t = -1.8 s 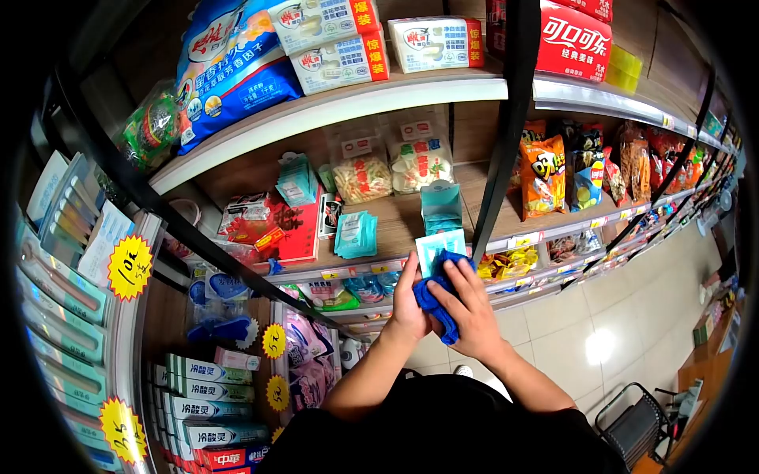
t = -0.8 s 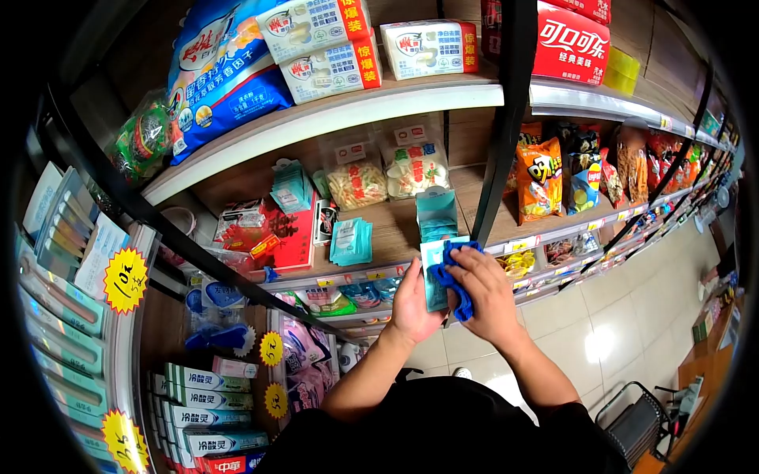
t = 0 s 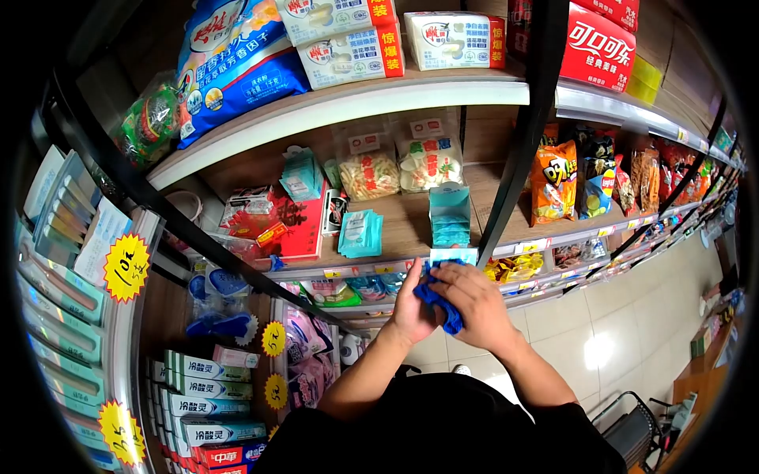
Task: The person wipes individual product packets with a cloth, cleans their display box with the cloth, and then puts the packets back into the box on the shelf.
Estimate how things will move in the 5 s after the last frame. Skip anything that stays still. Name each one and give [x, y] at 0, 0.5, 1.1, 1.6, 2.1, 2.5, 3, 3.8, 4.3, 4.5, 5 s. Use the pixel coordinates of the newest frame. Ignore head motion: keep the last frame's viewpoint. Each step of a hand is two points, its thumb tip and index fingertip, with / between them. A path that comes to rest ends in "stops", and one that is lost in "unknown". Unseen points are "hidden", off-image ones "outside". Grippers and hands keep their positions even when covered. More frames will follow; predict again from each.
blue cloth: [439, 300] [431, 316] [449, 318] [460, 313] [473, 310] [492, 290] [487, 282] [456, 267] [445, 303] [474, 273] [464, 268]
teal sachet packet: [451, 267] [390, 253] [368, 231] [362, 233] stops
teal sachet packet: hidden hidden hidden hidden hidden [447, 239] [441, 246] [446, 264] [450, 250] [452, 257] [452, 275]
left hand: [416, 259]/[455, 258] [363, 238]/[395, 227] [373, 221]/[349, 209] [399, 226]/[381, 203] [448, 245]/[447, 242] [437, 220]/[433, 221] [411, 243]/[446, 231] [422, 256]/[462, 252] [406, 248]/[452, 239] [425, 254]/[457, 241] [434, 256]/[463, 251]
right hand: [443, 312]/[434, 288] [428, 321]/[421, 303] [441, 319]/[440, 302] [452, 313]/[451, 298] [466, 312]/[467, 295] [489, 286]/[485, 276] [481, 281]/[482, 265] [457, 274]/[454, 245] [445, 316]/[439, 290] [472, 277]/[473, 255] [466, 279]/[466, 246]

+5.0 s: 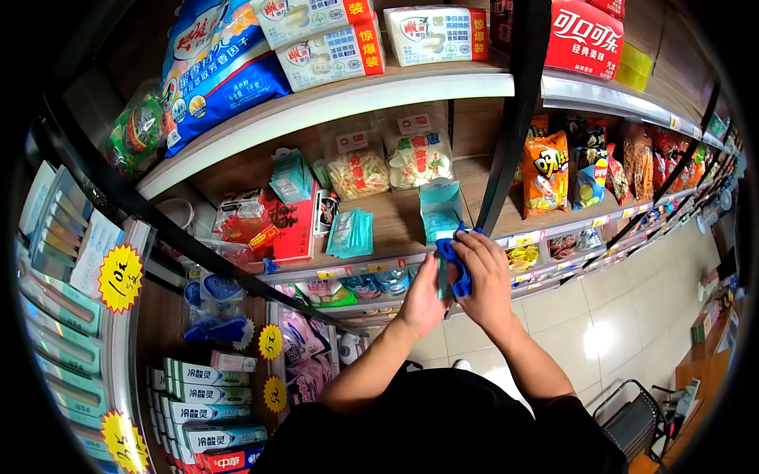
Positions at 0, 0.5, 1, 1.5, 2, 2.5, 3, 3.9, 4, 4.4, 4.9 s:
blue cloth: [455, 264] [444, 300] [469, 288] [442, 296] [441, 291] [456, 294] [449, 278] [448, 308] stops
teal sachet packet: [444, 271] [431, 245] [455, 253] [448, 259] [448, 260] [438, 267] [442, 269] [352, 234] [353, 233] [360, 230] [363, 230]
left hand: [425, 253]/[453, 246] [411, 247]/[436, 239] [448, 262]/[445, 240] [407, 245]/[449, 233] [413, 247]/[454, 238] [402, 246]/[438, 231] [418, 248]/[448, 236] [334, 210]/[324, 198] [345, 208]/[325, 199] [372, 230]/[333, 204] [375, 239]/[343, 205]
right hand: [457, 275]/[456, 242] [445, 309]/[442, 286] [462, 286]/[463, 267] [440, 313]/[435, 288] [442, 301]/[438, 276] [452, 302]/[450, 279] [451, 282]/[449, 257] [440, 302]/[435, 291] [435, 305]/[431, 295] [433, 307]/[430, 298] [439, 304]/[435, 295]

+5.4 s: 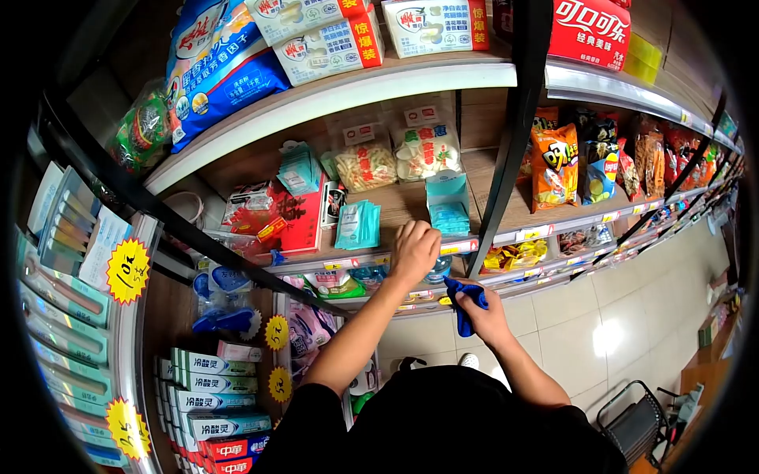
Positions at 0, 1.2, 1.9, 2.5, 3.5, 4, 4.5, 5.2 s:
blue cloth: [465, 302] [497, 278] [451, 287] [464, 273] [456, 301] [452, 316] [499, 299] [454, 293]
teal sachet packet: hidden [440, 231] [450, 256] [455, 280] [453, 255] [452, 257] [448, 266] [462, 253]
left hand: [439, 239]/[437, 237] [411, 206]/[438, 206] [420, 249]/[457, 241] [436, 256]/[467, 251] [422, 241]/[461, 232] [431, 244]/[462, 237] [435, 250]/[444, 245] [430, 253]/[470, 248]
right hand: [456, 296]/[453, 286] [500, 270]/[493, 253] [447, 301]/[446, 272] [464, 283]/[462, 248] [458, 307]/[457, 280] [450, 325]/[448, 300] [497, 292]/[494, 274] [449, 306]/[449, 276]

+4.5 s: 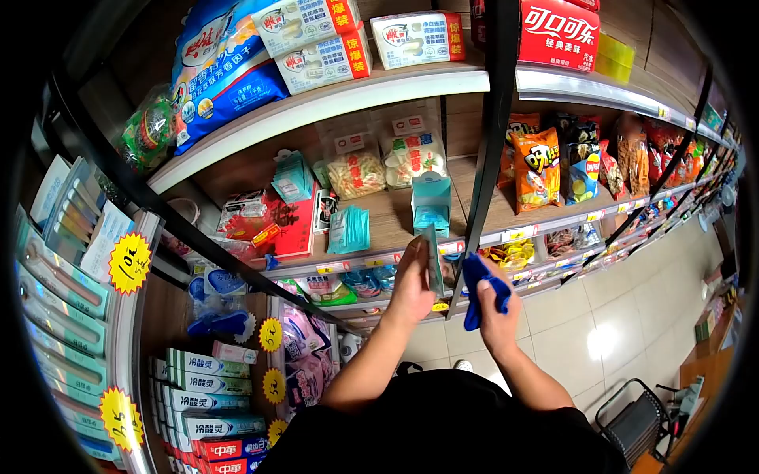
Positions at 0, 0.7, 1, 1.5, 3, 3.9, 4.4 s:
blue cloth: [484, 289] [440, 285] [439, 283] [438, 279] [446, 266] [452, 302] [460, 303]
teal sachet packet: [434, 261] [447, 248] [442, 249] [450, 251] [430, 247] [390, 226] [387, 228]
left hand: [421, 246]/[429, 241] [417, 248]/[454, 243] [416, 252]/[452, 245] [414, 254]/[452, 248] [399, 247]/[431, 233] [394, 226]/[378, 212] [435, 226]/[437, 214]
right hand: [481, 283]/[478, 266] [437, 298]/[435, 268] [440, 297]/[432, 268] [444, 300]/[434, 263] [447, 281]/[440, 246] [447, 300]/[444, 282] [454, 301]/[452, 284]

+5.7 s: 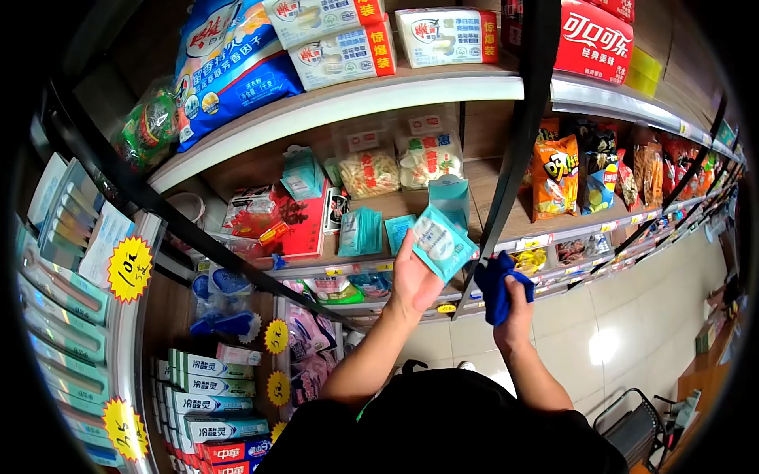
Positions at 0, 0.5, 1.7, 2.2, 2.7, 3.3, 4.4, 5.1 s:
blue cloth: [499, 286] [444, 297] [456, 276] [452, 288] [467, 314] [457, 299] [446, 302] [448, 316]
teal sachet packet: [441, 243] [440, 261] [444, 287] [447, 260] [441, 256] [463, 260] [450, 262] [398, 236]
left hand: [408, 230]/[436, 215] [416, 257]/[454, 256] [432, 258]/[457, 253] [431, 256]/[454, 253] [418, 241]/[437, 233] [432, 251]/[467, 252] [419, 266]/[457, 260] [396, 238]/[399, 223]
right hand: [510, 276]/[504, 259] [441, 307]/[437, 286] [459, 277]/[455, 255] [453, 299]/[451, 271] [462, 311]/[462, 292] [455, 302]/[453, 282] [450, 312]/[440, 288] [444, 314]/[442, 297]

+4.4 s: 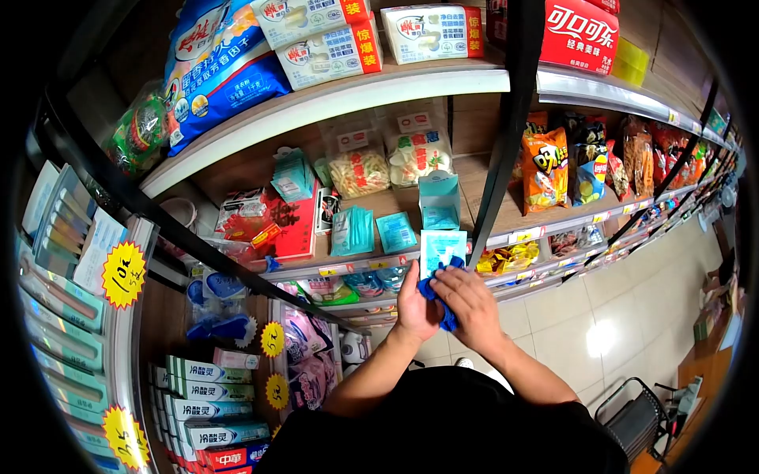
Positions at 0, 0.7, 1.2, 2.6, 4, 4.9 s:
blue cloth: [440, 296] [443, 310] [459, 309] [484, 288] [445, 296] [447, 284]
teal sachet packet: [442, 256] [390, 232] [405, 225] [397, 229] stops
teal sachet packet: hidden hidden hidden [443, 215] [434, 256] [440, 275]
left hand: [412, 262]/[449, 254] [388, 235]/[391, 220] [414, 232]/[408, 217] [414, 203]/[417, 204] [401, 241]/[441, 226] [429, 260]/[467, 252]
right hand: [444, 306]/[434, 283] [439, 310]/[436, 292] [456, 306]/[454, 290] [493, 273]/[481, 266] [445, 312]/[440, 288] [451, 296]/[444, 266]

